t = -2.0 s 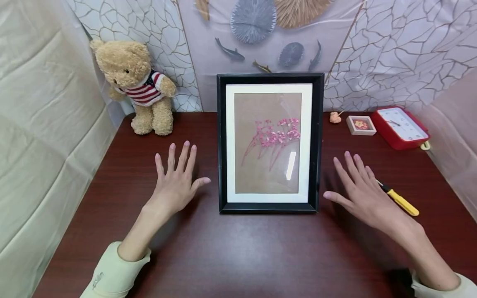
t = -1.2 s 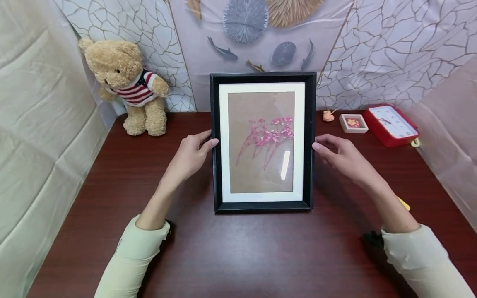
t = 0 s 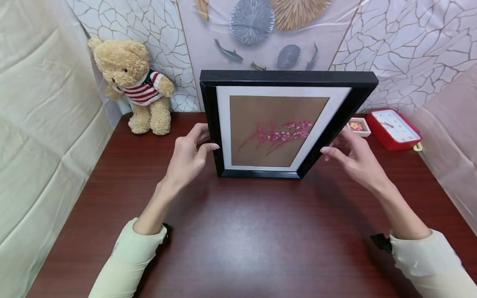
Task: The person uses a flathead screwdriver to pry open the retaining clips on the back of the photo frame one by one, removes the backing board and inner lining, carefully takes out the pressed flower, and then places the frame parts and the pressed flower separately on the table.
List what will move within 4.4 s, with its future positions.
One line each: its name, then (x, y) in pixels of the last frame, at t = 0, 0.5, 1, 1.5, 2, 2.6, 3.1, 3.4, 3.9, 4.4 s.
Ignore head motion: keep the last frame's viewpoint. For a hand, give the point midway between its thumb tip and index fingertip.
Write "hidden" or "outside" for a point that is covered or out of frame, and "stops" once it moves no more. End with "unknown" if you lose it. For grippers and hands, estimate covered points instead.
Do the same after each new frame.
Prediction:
black photo frame: (274, 132) (275, 160) (273, 171) (269, 180) (264, 180) stops
left hand: (221, 138) (218, 154) (223, 169) (225, 174) (219, 171) (221, 178) (221, 180) (220, 173) (220, 171) (224, 174)
right hand: (327, 144) (322, 162) (315, 169) (314, 184) (309, 182) (305, 182) (307, 180) (305, 179) (365, 170) (399, 205)

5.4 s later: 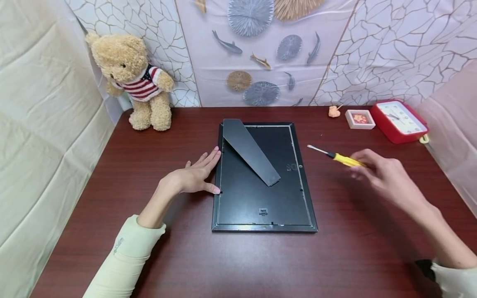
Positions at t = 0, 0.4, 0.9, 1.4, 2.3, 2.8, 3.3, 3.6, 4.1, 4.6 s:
yellow-handled flathead screwdriver: (340, 158) (298, 153) (273, 149) (255, 148) (247, 148) (247, 147) (245, 145) (243, 144) stops
right hand: (354, 168) (313, 157) (289, 150) (269, 147) (261, 147) (261, 147) (259, 143) (258, 141) (255, 137) (254, 137)

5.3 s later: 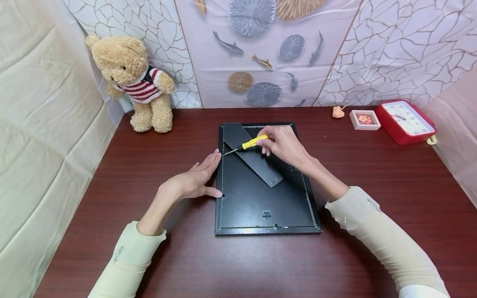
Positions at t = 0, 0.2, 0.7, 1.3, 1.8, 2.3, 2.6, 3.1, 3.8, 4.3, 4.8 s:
yellow-handled flathead screwdriver: (247, 146) (247, 146) (244, 144) (237, 140) (234, 139) (230, 139) (232, 139) (246, 146) (269, 164) (264, 184) (257, 188)
right hand: (261, 142) (262, 142) (257, 140) (245, 137) (241, 135) (237, 134) (239, 135) (261, 145) (289, 166) (284, 180) (275, 185)

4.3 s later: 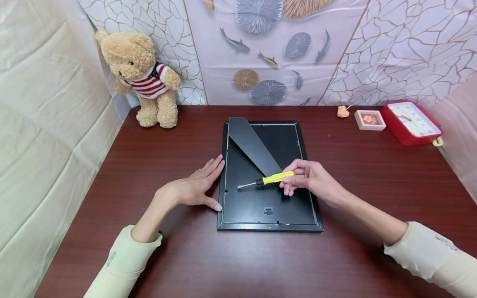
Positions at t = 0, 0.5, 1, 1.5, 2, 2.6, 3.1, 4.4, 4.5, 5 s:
yellow-handled flathead screwdriver: (267, 180) (260, 184) (254, 186) (255, 184) (254, 186) (253, 185) (252, 183) (247, 179) (246, 179) (243, 177)
right hand: (286, 177) (278, 182) (274, 185) (274, 183) (273, 186) (272, 184) (270, 182) (261, 175) (260, 174) (256, 174)

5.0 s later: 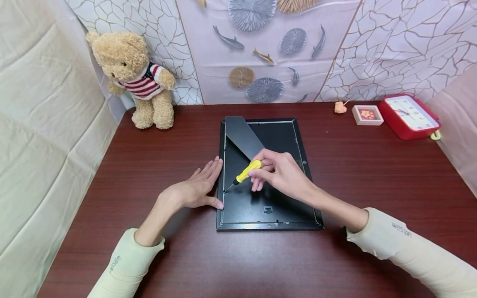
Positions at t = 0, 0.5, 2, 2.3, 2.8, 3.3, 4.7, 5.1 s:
yellow-handled flathead screwdriver: (241, 177) (237, 175) (237, 174) (258, 152) (301, 115) (297, 113) (344, 173) (352, 192)
right hand: (254, 173) (246, 171) (247, 170) (276, 154) (314, 118) (306, 113) (361, 170) (367, 186)

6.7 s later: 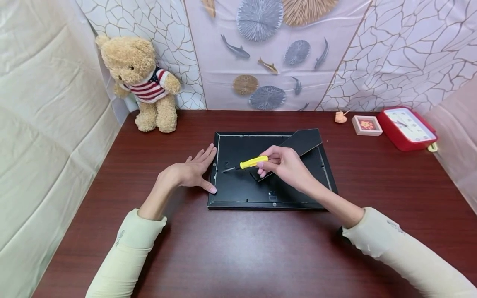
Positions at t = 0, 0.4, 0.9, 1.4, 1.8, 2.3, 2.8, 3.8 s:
yellow-handled flathead screwdriver: (246, 165) (242, 165) (240, 164) (239, 162) (237, 161) (234, 159) (231, 157) (227, 154)
right hand: (263, 164) (259, 164) (259, 163) (255, 159) (252, 157) (248, 154) (243, 152) (236, 150)

